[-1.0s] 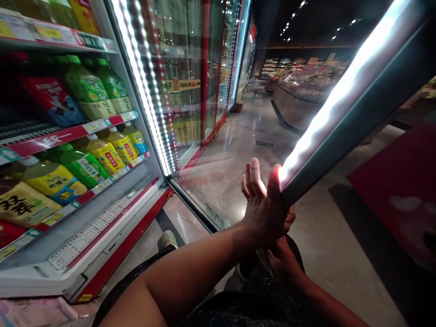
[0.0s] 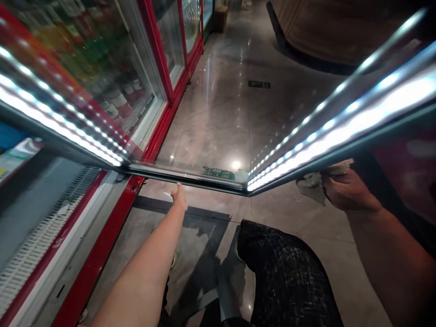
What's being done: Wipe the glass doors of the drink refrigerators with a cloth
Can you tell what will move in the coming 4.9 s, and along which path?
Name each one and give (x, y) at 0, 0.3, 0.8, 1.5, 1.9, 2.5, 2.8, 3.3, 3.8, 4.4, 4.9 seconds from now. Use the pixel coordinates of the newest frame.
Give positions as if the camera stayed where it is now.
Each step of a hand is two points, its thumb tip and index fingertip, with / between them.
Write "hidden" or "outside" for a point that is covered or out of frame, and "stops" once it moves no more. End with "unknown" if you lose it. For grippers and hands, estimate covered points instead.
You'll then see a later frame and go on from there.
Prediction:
glass refrigerator door with LED strips: (201, 95) (202, 105) (201, 99) (194, 99) (197, 103) (193, 105) (192, 106) (194, 107) (190, 110) (186, 110) (186, 105)
beige cleaning cloth: (317, 183) (313, 168) (311, 168) (269, 170) (248, 176) (235, 168) (242, 172) (239, 169) (222, 164) (203, 168) (194, 168)
left hand: (178, 181)/(175, 185) (180, 172)/(186, 174) (178, 173)/(178, 176) (181, 173)/(179, 175) (181, 173)/(179, 174) (181, 172)/(168, 174) (182, 173)/(161, 167) (184, 175)/(163, 168) (184, 174)/(163, 168) (183, 173)/(163, 168) (182, 173)/(161, 171)
right hand: (313, 170)/(310, 170) (310, 153)/(312, 156) (311, 153)/(330, 150) (264, 180)/(252, 172) (246, 183)/(238, 179) (226, 180)/(219, 176) (235, 180)/(226, 177) (232, 178)/(223, 174) (216, 174)/(205, 170) (202, 176)/(190, 172) (193, 177)/(182, 175)

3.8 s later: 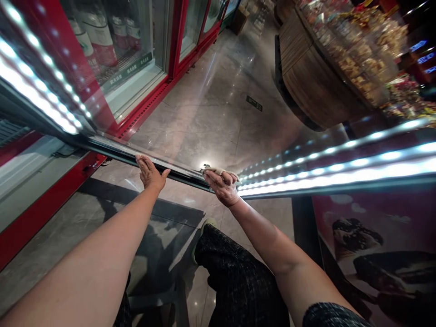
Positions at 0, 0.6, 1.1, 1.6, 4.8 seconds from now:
glass refrigerator door with LED strips: (201, 100) (198, 98) (200, 92) (202, 88) hidden
beige cleaning cloth: (221, 175) (198, 172) (186, 170) (171, 164) (58, 98)
right hand: (210, 184)/(201, 177) (193, 181)/(181, 174) (182, 179)/(169, 174) (164, 174)/(151, 168) (47, 122)/(23, 108)

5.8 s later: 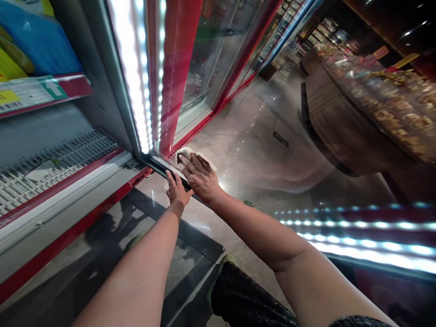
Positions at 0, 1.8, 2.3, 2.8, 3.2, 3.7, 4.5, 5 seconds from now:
glass refrigerator door with LED strips: (259, 118) (253, 134) (252, 131) (251, 127) stops
beige cleaning cloth: (194, 160) (268, 220) (285, 230) (306, 235) (330, 241) (289, 243) (320, 250) (349, 256)
left hand: (192, 188)/(175, 171) (200, 170)/(163, 154) (199, 166)/(165, 152) (200, 166)/(159, 147) (200, 166)/(164, 146) (199, 165)/(167, 145) (199, 166)/(164, 145) (199, 169)/(165, 145)
right hand: (186, 177)/(178, 168) (255, 215)/(255, 207) (285, 225)/(298, 232) unknown

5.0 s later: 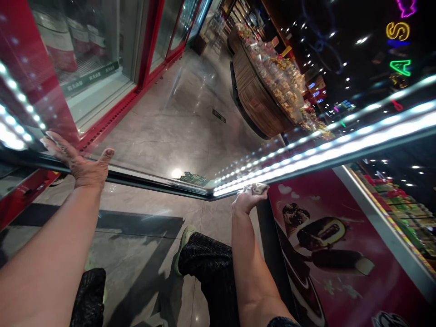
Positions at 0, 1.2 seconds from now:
beige cleaning cloth: (253, 190) (228, 189)
right hand: (248, 183)/(261, 178) (223, 185)/(239, 181)

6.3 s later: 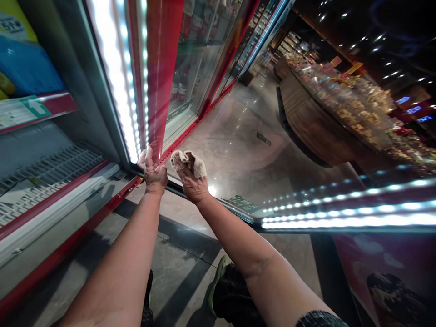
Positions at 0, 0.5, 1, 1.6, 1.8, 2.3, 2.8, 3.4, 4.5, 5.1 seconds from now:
glass refrigerator door with LED strips: (249, 114) (252, 110) (252, 106) (253, 114) (254, 115) (254, 118) (261, 115) (272, 106) (300, 98) (316, 88)
beige cleaning cloth: (190, 163) (181, 154) (177, 161) (171, 159) (171, 159) (168, 161) (157, 157) (151, 150) (149, 117) (147, 116)
left hand: (166, 166)/(150, 147) (165, 165)/(151, 147) (165, 167)/(152, 148) (159, 171)/(150, 149) (157, 172)/(152, 151) (157, 169)/(151, 152) (139, 168)/(129, 151) (136, 159)/(124, 136) (119, 129)/(114, 95) (115, 107)/(131, 76)
right hand: (182, 175)/(170, 162) (172, 167)/(161, 155) (169, 171)/(160, 160) (163, 171)/(152, 157) (162, 172)/(150, 158) (161, 174)/(150, 160) (148, 168)/(141, 157) (143, 161)/(135, 149) (138, 137)/(122, 120) (135, 132)/(125, 130)

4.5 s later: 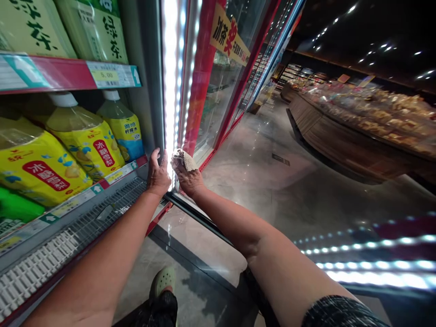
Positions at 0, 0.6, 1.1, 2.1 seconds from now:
glass refrigerator door with LED strips: (283, 141) (291, 136) (290, 139) (284, 140)
beige cleaning cloth: (185, 161) (184, 161) (184, 172) (196, 187)
left hand: (169, 171)/(168, 152) (170, 160)/(178, 143) (170, 165)/(177, 145) (176, 181)/(177, 159)
right hand: (179, 174)/(170, 164) (178, 171)/(172, 170) (182, 185)/(174, 177) (194, 196)/(186, 188)

